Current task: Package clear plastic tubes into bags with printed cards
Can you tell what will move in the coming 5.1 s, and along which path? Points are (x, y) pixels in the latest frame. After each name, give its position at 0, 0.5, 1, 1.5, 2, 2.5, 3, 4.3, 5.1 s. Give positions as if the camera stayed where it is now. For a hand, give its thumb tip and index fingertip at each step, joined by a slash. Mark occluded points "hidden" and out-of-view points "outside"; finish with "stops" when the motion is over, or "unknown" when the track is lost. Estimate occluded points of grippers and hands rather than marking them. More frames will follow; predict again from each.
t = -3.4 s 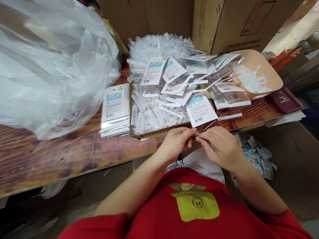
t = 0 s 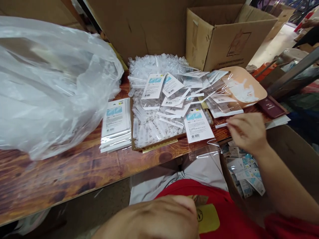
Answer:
clear bag with printed card and tubes: (198, 127) (201, 127) (221, 190) (218, 198) (213, 182) (218, 153) (203, 158) (202, 154) (221, 169)
right hand: (230, 124)/(228, 122) (220, 140)/(211, 135) (241, 174)/(236, 175) (227, 183)/(226, 182) (217, 156)/(217, 150) (236, 159)/(236, 166) (218, 179)/(219, 179) (212, 170)/(219, 177) (227, 181)/(225, 168)

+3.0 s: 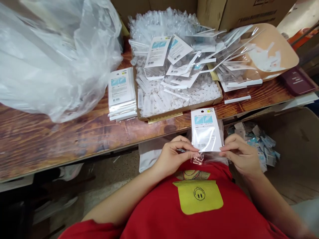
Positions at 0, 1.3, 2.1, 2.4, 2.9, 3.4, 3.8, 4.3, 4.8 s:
clear bag with printed card and tubes: (206, 131) (205, 129) (223, 140) (227, 152) (221, 163) (253, 158) (314, 172) hidden hidden
clear bag with printed card and tubes: (233, 88) (233, 88) (233, 88) (233, 88) (233, 88) (233, 88) (233, 88) (231, 90) (232, 105)
left hand: (201, 155)/(197, 151) (200, 145)/(190, 149) (216, 146)/(208, 136) (223, 156)/(213, 151) (242, 161)/(238, 150) (242, 157)/(241, 152) (251, 131)/(243, 125) (225, 105)/(227, 108) (231, 114)/(225, 120)
right hand: (218, 151)/(220, 151) (214, 143)/(220, 150) (228, 151)/(228, 139) (236, 158)/(230, 145) (231, 183)/(223, 181) (251, 157)/(253, 152) outside/(314, 164) (230, 105)/(228, 96) (240, 122)/(232, 119)

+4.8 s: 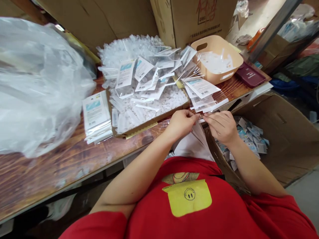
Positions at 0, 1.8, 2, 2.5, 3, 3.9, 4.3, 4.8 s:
clear bag with printed card and tubes: (202, 106) (202, 108) (202, 108) (205, 110) (205, 103) (189, 159) (185, 170) (182, 162)
left hand: (200, 115)/(195, 122) (191, 114)/(188, 119) (188, 117)/(186, 120) (190, 119)/(194, 116) (187, 120)/(195, 105) (173, 131)/(171, 135) (169, 143)/(168, 145) (163, 139)/(162, 140)
right hand: (209, 121)/(201, 119) (223, 73)/(224, 81) (211, 28)/(216, 31) (220, 116)/(212, 115) (219, 103)/(214, 99) (193, 129)/(195, 127) (189, 154)/(195, 153) (188, 141)/(182, 136)

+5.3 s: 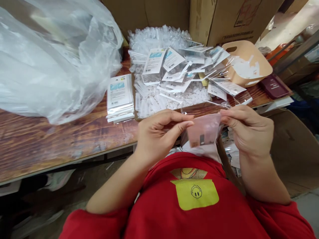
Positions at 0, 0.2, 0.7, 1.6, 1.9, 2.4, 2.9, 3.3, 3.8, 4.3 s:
clear bag with printed card and tubes: (203, 130) (207, 116) (198, 129) (193, 128) (191, 129) (192, 129) (199, 138) (192, 149) (181, 156) (204, 134)
left hand: (192, 123)/(193, 120) (189, 119)/(199, 114) (192, 150)/(192, 151) (191, 147)/(186, 149) (191, 146)/(184, 150) (192, 147)/(183, 150) (189, 140)/(183, 127) (192, 156)/(176, 152) (189, 152)/(188, 148) (194, 138)/(189, 134)
right hand: (219, 118)/(224, 111) (226, 111)/(236, 105) (213, 145)/(212, 145) (205, 143)/(208, 144) (204, 142)/(208, 144) (201, 149)/(202, 144) (208, 145)/(202, 137) (196, 148)/(196, 140) (201, 169)/(188, 174) (198, 136)/(199, 134)

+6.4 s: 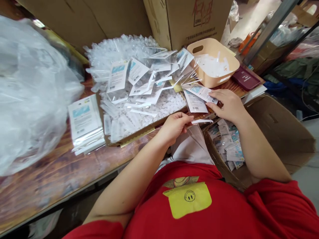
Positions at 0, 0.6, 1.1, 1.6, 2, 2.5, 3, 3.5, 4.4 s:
clear bag with printed card and tubes: (196, 104) (194, 104) (193, 105) (194, 106) (194, 108) (194, 106) (193, 105) (181, 84) (182, 107)
left hand: (193, 117)/(189, 121) (194, 117)/(189, 120) (192, 116)/(188, 120) (188, 116)/(189, 118) (184, 118)/(183, 118) (178, 114)/(180, 112) (176, 112)/(171, 116) (163, 89)/(165, 90) (175, 131)/(169, 110)
right hand: (207, 103)/(206, 96) (192, 124)/(195, 122) (197, 128)/(201, 127) (207, 62)/(215, 52) (215, 54)/(216, 49) (223, 55)/(230, 57) (227, 45)/(217, 59) (218, 70)/(224, 77) (201, 108)/(198, 105)

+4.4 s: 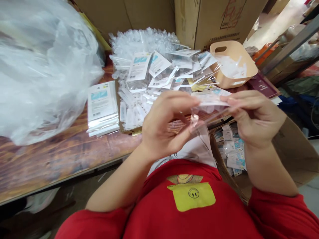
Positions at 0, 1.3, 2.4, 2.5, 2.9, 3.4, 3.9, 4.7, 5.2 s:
clear bag with printed card and tubes: (209, 104) (194, 119) (198, 141) (196, 160) (193, 171) (191, 171) (188, 162) (192, 136) (190, 135)
left hand: (198, 126)/(200, 104) (188, 141)/(184, 143) (178, 164)/(185, 161) (176, 168)/(187, 168) (183, 162)/(190, 165) (183, 162)/(184, 163) (177, 147)/(176, 142) (188, 159)/(186, 159) (186, 157)/(183, 157)
right hand: (227, 107)/(229, 104) (204, 137)/(208, 137) unknown

